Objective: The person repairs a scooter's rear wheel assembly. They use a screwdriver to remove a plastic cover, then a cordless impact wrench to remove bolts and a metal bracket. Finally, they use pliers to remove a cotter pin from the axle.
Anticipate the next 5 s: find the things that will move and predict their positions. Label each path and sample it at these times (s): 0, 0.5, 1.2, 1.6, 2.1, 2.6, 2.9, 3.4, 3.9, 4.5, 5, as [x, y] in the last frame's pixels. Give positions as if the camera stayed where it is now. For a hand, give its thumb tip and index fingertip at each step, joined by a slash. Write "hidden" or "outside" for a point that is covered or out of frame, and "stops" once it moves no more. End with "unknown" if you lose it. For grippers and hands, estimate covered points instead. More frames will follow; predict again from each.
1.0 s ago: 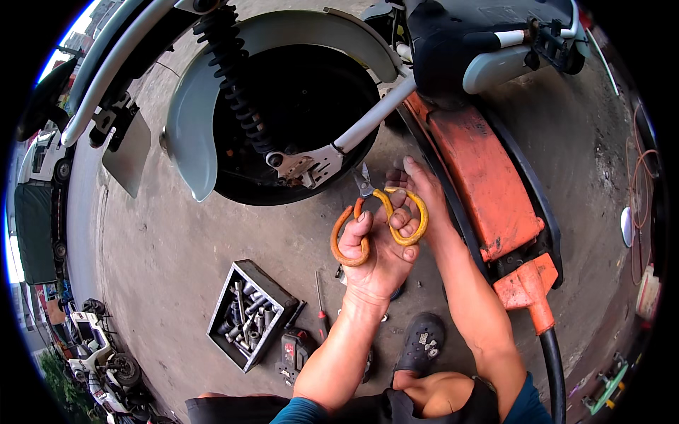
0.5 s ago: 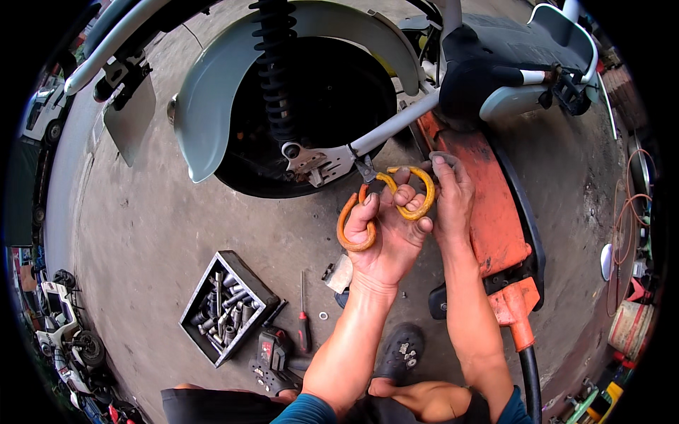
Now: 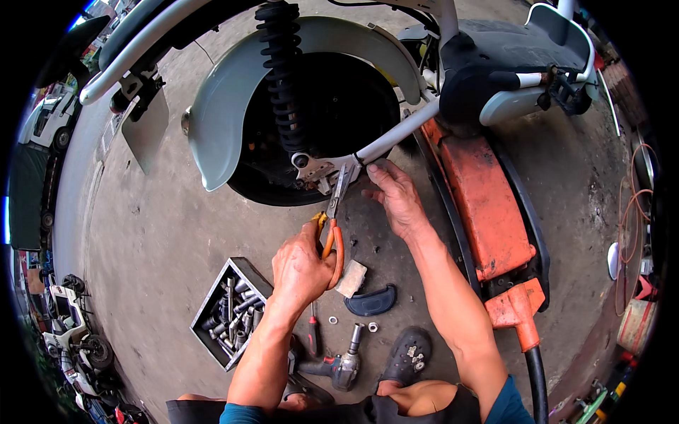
scissors with orange and yellow handles: [331, 220] [324, 223] [370, 226] [388, 214] [394, 206] [338, 255] [348, 268] [347, 277] [315, 205] [310, 197] [331, 227]
left hand: [336, 248]/[319, 233] [317, 253]/[309, 235] [361, 239]/[395, 230] [371, 231]/[408, 205] [396, 216]/[419, 192] [358, 282]/[367, 262] [366, 298]/[371, 274] [364, 304]/[370, 282] [296, 230]/[290, 212] [283, 209]/[280, 192] [314, 251]/[296, 226]
right hand: [373, 167]/[364, 166] [365, 170]/[357, 169] [373, 167]/[364, 163] [407, 183]/[395, 209] [415, 177]/[399, 196] [358, 160]/[356, 168] [357, 152]/[360, 169] [359, 144]/[372, 173] [360, 144]/[371, 174] [372, 133]/[368, 175] [344, 206]/[335, 214]

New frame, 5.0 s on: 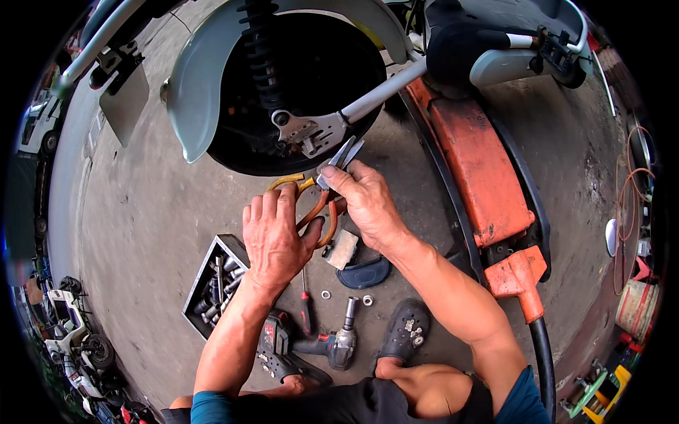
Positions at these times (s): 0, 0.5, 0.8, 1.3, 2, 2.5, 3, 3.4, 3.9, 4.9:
scissors with orange and yellow handles: [315, 189] [309, 222] [305, 188] [313, 175] [318, 167] [330, 173] [319, 245] [299, 253] [343, 321] [369, 323]
black zip tie: [345, 119] [345, 119] [345, 119] [345, 119] [345, 119] [345, 119] [345, 119] [346, 117] [358, 150] [374, 196]
left hand: [298, 216]/[278, 189] [314, 267]/[326, 241] [313, 221]/[325, 201] [307, 209]/[327, 193] [315, 194]/[333, 191] [343, 197]/[340, 182] [324, 255]/[316, 236] [312, 266]/[301, 252] [339, 327]/[336, 310] [360, 333]/[356, 326]
right hand: [328, 165]/[319, 176] [318, 196]/[308, 199] [378, 119]/[378, 80] [378, 117]/[374, 89] [377, 117]/[372, 90] [378, 117]/[374, 90] [348, 132]/[349, 132] [353, 127]/[346, 123] [390, 109]/[383, 108] [392, 71]/[405, 77]

